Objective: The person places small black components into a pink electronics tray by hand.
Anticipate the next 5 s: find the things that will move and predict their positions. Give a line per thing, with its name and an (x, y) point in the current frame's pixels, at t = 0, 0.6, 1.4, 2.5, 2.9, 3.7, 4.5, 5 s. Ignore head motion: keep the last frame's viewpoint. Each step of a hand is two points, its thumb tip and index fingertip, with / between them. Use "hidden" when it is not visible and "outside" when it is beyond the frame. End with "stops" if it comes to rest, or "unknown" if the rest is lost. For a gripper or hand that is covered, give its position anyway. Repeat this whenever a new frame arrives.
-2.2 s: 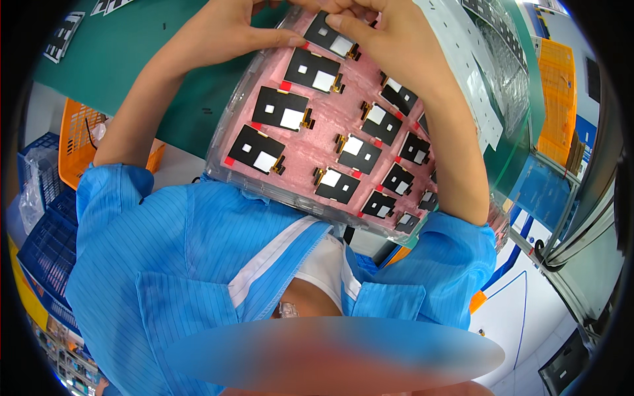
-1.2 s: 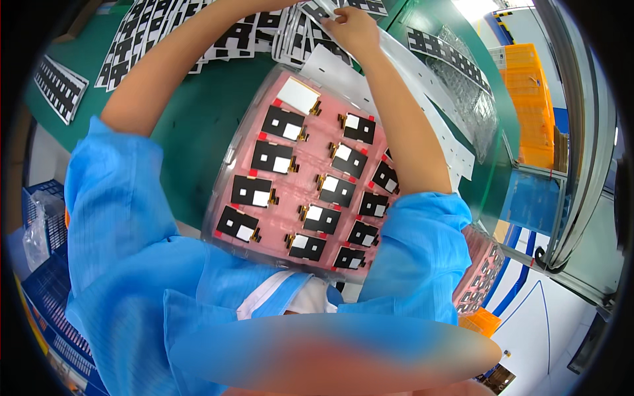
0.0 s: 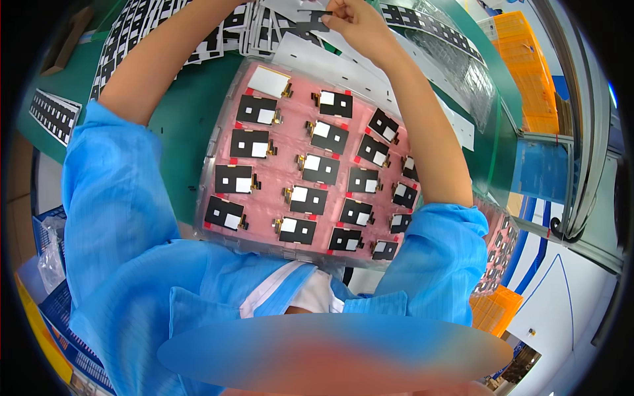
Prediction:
black die-cut adhesive film: (313, 22) (360, 49) (417, 101) (498, 188) (494, 193) (489, 190) (478, 188) (465, 172)
left hand: outside/(304, 1) (359, 39)/(361, 38) (422, 91)/(418, 86) (472, 197)/(470, 184) (481, 196)/(481, 188) (467, 170)/(471, 172) (399, 46)/(402, 42) (339, 21)/(329, 14)
right hand: (320, 21)/(328, 15) (372, 46)/(375, 39) (426, 97)/(430, 89) (486, 198)/(491, 204) (475, 203)/(481, 205) (474, 201)/(479, 201) (481, 191)/(500, 180) (470, 171)/(479, 161)

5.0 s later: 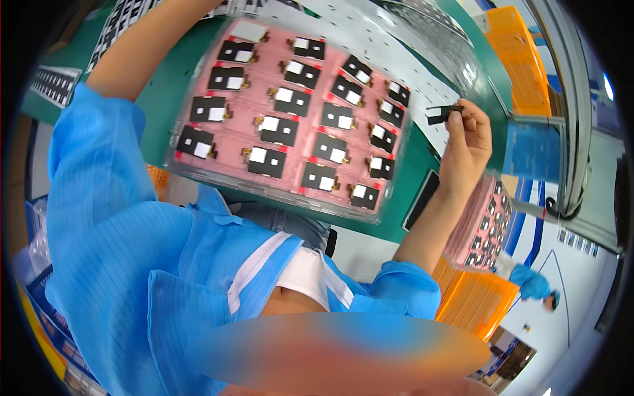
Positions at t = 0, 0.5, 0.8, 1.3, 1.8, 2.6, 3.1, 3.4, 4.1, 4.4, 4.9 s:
black die-cut adhesive film: (444, 114) (290, 33) (275, 20) (267, 15) (260, 29) (253, 38) stops
left hand: outside (231, 40)/(245, 23) (239, 45)/(253, 22) (236, 47)/(248, 24) (221, 52)/(229, 19) (229, 57)/(241, 27) (231, 56)/(242, 26) (231, 54)/(242, 27) (229, 53)/(241, 30) (231, 53)/(244, 28) (237, 54)/(245, 28)
right hand: (449, 113)/(457, 101) (294, 27)/(296, 19) (282, 17)/(270, 14) (278, 12)/outside (261, 23)/(258, 15) (250, 29)/(255, 26) (252, 32)/(256, 30) (252, 31)/(256, 29) (256, 35)/(260, 32) (261, 32)/(265, 30) (253, 35)/(254, 34)

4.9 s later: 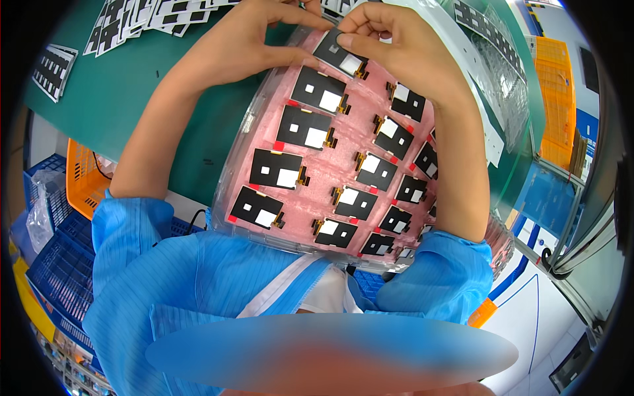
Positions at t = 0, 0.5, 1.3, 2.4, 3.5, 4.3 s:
black die-cut adhesive film: (340, 52) (339, 53) (335, 50) (339, 26) stops
left hand: (311, 69)/(327, 30) (311, 77)/(330, 36) (311, 63)/(330, 28) (244, 52)/(218, 57) (233, 43)/(204, 50) (231, 48)/(204, 54)
right hand: (336, 44)/(336, 42) (339, 44)/(341, 36) (338, 45)/(363, 27) (443, 187)/(443, 190) (441, 185)/(440, 185) (447, 189)/(445, 190)

